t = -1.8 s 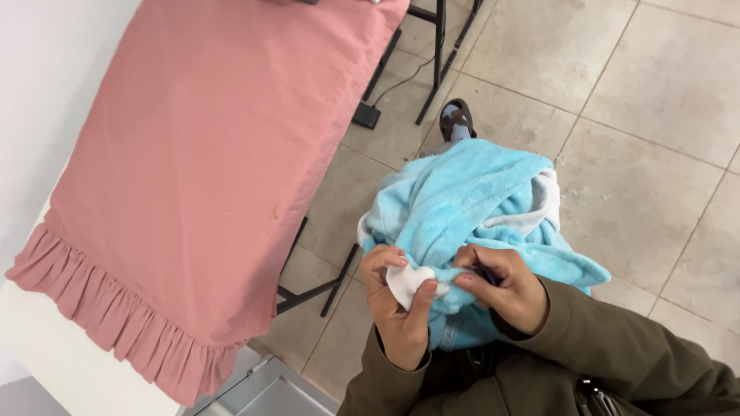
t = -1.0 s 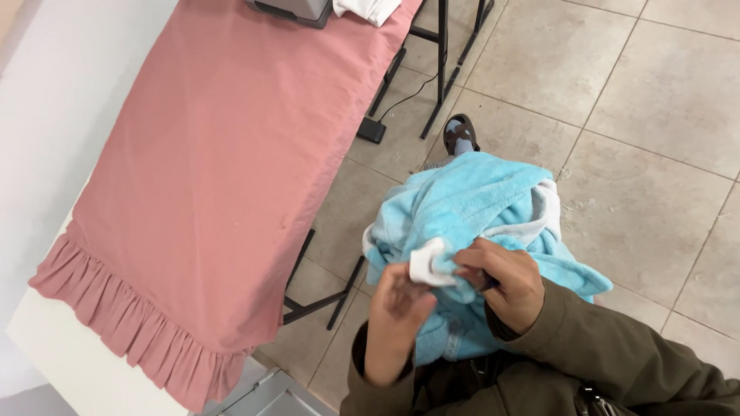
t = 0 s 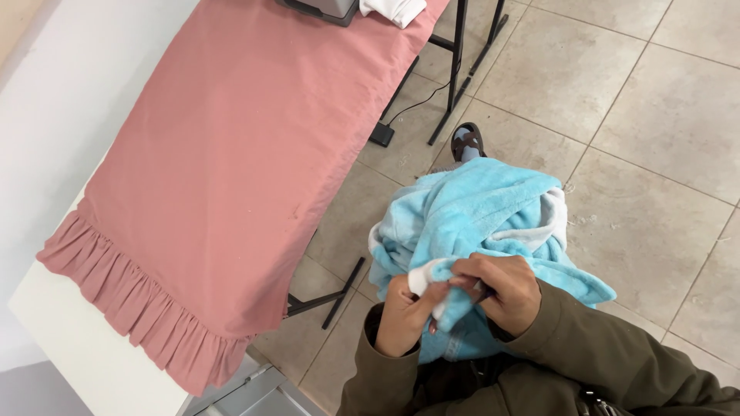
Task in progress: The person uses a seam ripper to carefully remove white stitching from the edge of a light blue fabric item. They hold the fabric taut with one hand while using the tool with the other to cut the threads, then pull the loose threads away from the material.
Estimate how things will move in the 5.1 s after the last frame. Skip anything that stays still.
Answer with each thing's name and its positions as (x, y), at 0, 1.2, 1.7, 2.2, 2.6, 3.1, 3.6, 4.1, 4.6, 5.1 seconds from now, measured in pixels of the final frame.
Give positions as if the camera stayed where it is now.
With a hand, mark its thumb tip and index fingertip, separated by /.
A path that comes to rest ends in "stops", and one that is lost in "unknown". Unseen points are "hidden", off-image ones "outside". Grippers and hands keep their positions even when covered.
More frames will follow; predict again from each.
dark-handled thread snips: (484, 289) (463, 264) (456, 273) (485, 333) (483, 328) (477, 318) (473, 315) (471, 317) (488, 286) (491, 289)
left hand: (444, 283)/(458, 283) (444, 307)/(433, 313) (460, 311)/(456, 299) (455, 305)/(453, 291) (451, 308)/(451, 292) (453, 307)/(454, 300) (449, 303)/(455, 294) (455, 305)/(457, 293) (447, 288)/(434, 269) (459, 295)/(448, 286)
right hand: (456, 280)/(455, 271) (449, 279)/(441, 283) (446, 292)/(440, 298) (479, 347)/(466, 341) (476, 335)/(462, 343) (481, 323)/(468, 344) (476, 322)/(481, 346) (476, 323)/(481, 336) (461, 294)/(461, 291) (466, 290)/(467, 285)

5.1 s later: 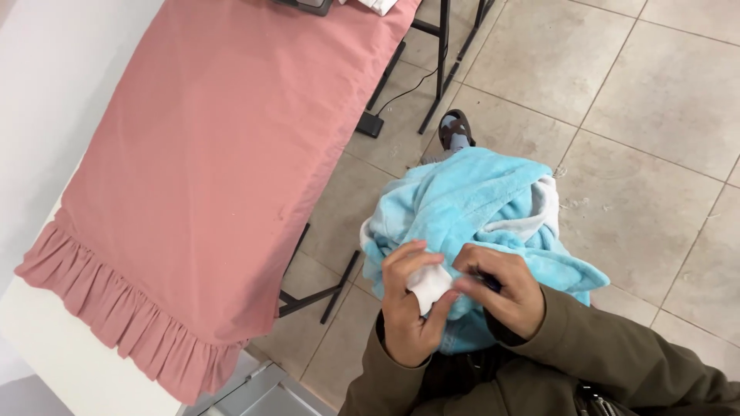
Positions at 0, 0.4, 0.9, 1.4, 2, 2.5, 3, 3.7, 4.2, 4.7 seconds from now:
dark-handled thread snips: (488, 281) (483, 276) (482, 259) (484, 318) (481, 316) (482, 319) (481, 322) (481, 317) (477, 315) (471, 312)
left hand: (455, 290)/(444, 281) (458, 294)/(446, 273) (462, 311)/(454, 295) (459, 306)/(453, 293) (461, 310)/(457, 298) (461, 310)/(458, 300) (460, 309)/(454, 301) (461, 308)/(457, 296) (462, 311)/(462, 303) (464, 311)/(462, 304)
right hand: (463, 283)/(464, 279) (455, 277)/(460, 284) (483, 276)/(462, 276) (479, 333)/(466, 330) (480, 329)/(468, 337) (482, 329)/(471, 340) (482, 332)/(470, 341) (483, 328)/(472, 339) (483, 324)/(476, 342) (485, 318)/(482, 341)

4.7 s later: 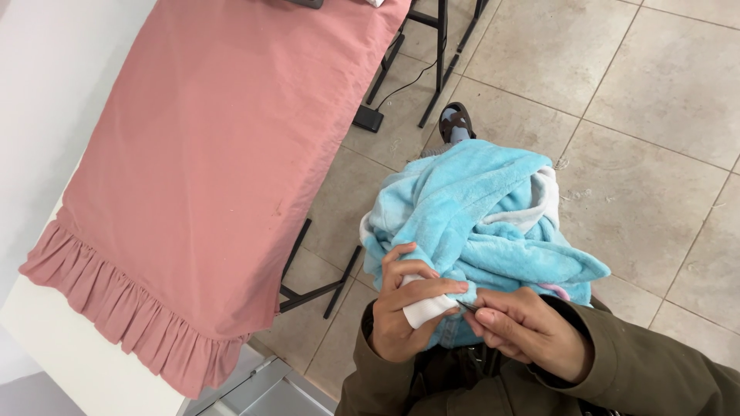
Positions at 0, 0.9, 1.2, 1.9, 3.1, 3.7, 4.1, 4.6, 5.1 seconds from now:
light blue fleece garment with white cuffs: (467, 235) (463, 235) (446, 234) stops
dark-handled thread snips: (469, 307) (498, 270) (493, 282) (472, 271) (509, 291) (490, 297) (491, 295) (502, 278) (494, 261)
left hand: (461, 307)/(459, 299) (440, 286)/(426, 273) (436, 294)/(431, 282) (424, 273)/(428, 260) (444, 282)/(445, 283) (451, 286)/(448, 279) (457, 291)/(451, 281) (453, 289)/(447, 279) (448, 285)/(450, 281)
right hand: (483, 313)/(481, 336) (470, 275)/(475, 262) (472, 282)/(464, 264) (448, 278)/(447, 260) (491, 300)/(485, 272) (478, 308)/(476, 294) (480, 300)/(472, 297) (468, 296)/(471, 268) (468, 271)/(469, 264)

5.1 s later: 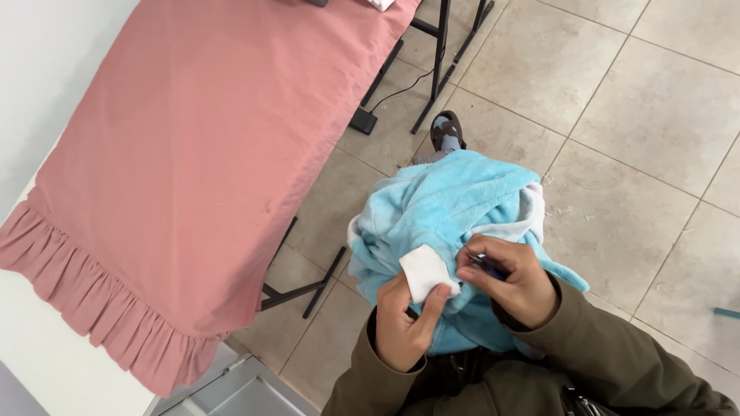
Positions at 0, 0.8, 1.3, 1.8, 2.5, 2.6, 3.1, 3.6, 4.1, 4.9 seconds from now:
dark-handled thread snips: (489, 267) (486, 302) (487, 301) (486, 293) (514, 274) (504, 277) (522, 268) (488, 311) stops
left hand: (447, 287)/(448, 283) (459, 285)/(456, 275) (460, 289)/(457, 277) (464, 290)/(459, 279) (446, 293)/(446, 278) (453, 294)/(451, 280) (458, 287)/(455, 281) stops
right hand: (463, 275)/(465, 268) (477, 317)/(474, 299) (477, 310)/(471, 298) (482, 300)/(479, 304) (484, 274)/(486, 260) (479, 281)/(481, 267) (503, 287)/(497, 264) (468, 323)/(469, 297) (474, 319)/(472, 301) (479, 319)/(471, 314)

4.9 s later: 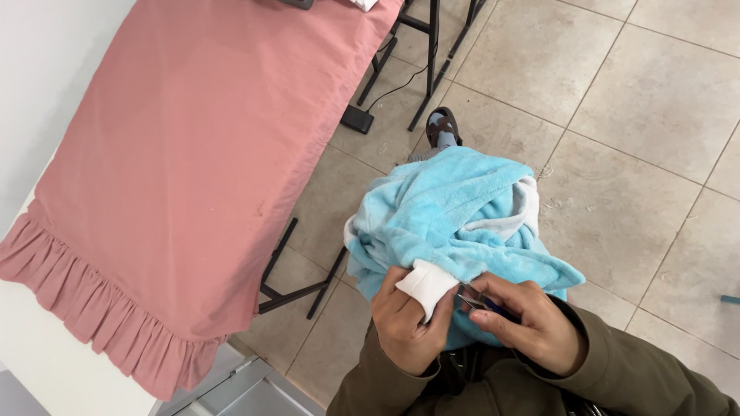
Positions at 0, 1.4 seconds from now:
dark-handled thread snips: (486, 304) (499, 280)
right hand: (476, 316)/(468, 311) (467, 295)/(473, 268)

